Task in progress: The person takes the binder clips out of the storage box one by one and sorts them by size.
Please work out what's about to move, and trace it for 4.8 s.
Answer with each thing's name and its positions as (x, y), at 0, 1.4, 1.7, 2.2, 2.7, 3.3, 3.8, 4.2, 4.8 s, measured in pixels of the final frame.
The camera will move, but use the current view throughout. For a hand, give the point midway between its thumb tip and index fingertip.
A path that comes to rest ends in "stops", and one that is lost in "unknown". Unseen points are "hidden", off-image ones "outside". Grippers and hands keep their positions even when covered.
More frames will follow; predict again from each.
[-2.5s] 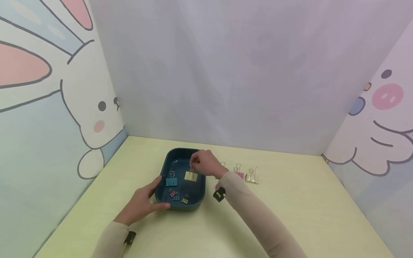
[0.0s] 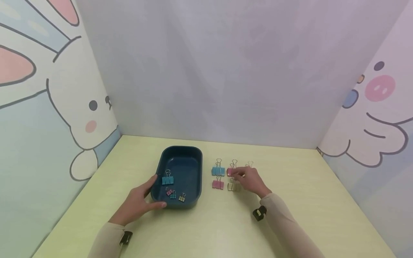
right hand: (232, 177) (213, 168) (202, 169) (183, 164) (168, 156) (164, 169) (165, 174) (165, 174) (168, 168)

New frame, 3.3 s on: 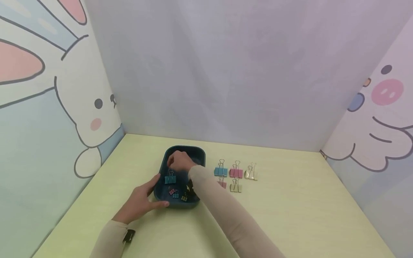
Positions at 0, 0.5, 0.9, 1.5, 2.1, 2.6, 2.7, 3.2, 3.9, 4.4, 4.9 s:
medium blue binder clip: (170, 179) (171, 180) (171, 180) (172, 174) (181, 173) (187, 172) (188, 172) (195, 173) (210, 170) (228, 173) (247, 178)
right hand: (167, 168) (168, 174) (169, 173) (171, 168) (179, 165) (184, 164) (185, 164) (192, 165) (208, 162) (228, 166) (248, 171)

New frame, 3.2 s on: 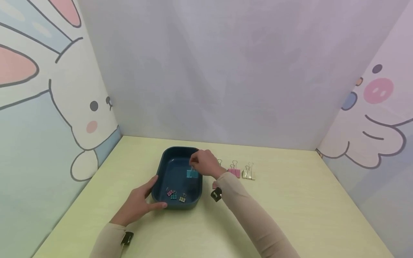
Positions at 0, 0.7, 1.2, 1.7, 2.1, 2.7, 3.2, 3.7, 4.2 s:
medium blue binder clip: (192, 173) (207, 170) (225, 173) (243, 177) (249, 186) stops
right hand: (189, 166) (205, 163) (225, 166) (245, 170) (250, 180) (250, 181) (251, 176) (236, 173) (199, 182)

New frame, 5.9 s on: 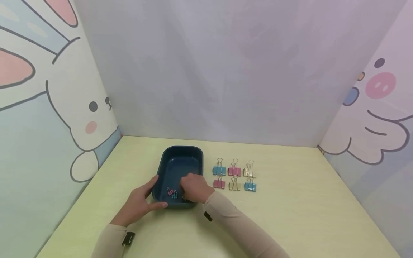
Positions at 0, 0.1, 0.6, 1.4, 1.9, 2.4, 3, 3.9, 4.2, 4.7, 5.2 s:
small yellow binder clip: (184, 198) (184, 198) (184, 194) (188, 188) (197, 181) (212, 184) (218, 195) stops
right hand: (182, 196) (182, 196) (181, 194) (184, 186) (194, 180) (208, 181) (216, 192) (215, 189) (208, 183) (181, 190) (175, 191)

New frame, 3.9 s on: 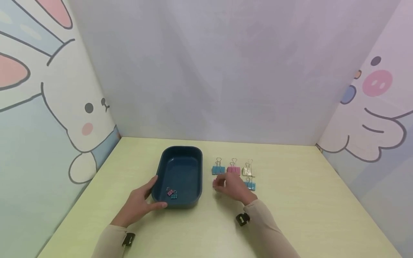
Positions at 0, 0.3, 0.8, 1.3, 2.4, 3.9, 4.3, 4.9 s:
small blue binder clip: (174, 196) (174, 196) (174, 196) (174, 196) (179, 190) (220, 184) (230, 191) (234, 197)
right hand: (214, 190) (207, 183) (181, 191) (175, 192) (179, 189) (218, 183) (230, 190) (234, 195)

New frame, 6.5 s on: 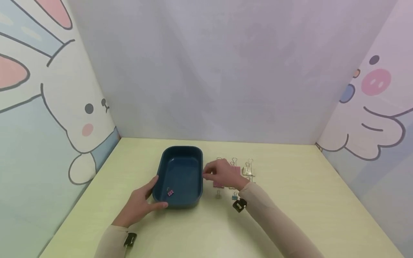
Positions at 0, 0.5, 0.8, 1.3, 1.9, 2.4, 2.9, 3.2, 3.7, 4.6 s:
small pink binder clip: (170, 193) (170, 193) (170, 193) (170, 193) (170, 193) (169, 190) (170, 187) (170, 184) (174, 178) (210, 168)
right hand: (202, 179) (176, 177) (166, 177) (161, 182) (163, 189) (164, 192) (166, 187) (168, 183) (172, 178) (209, 168)

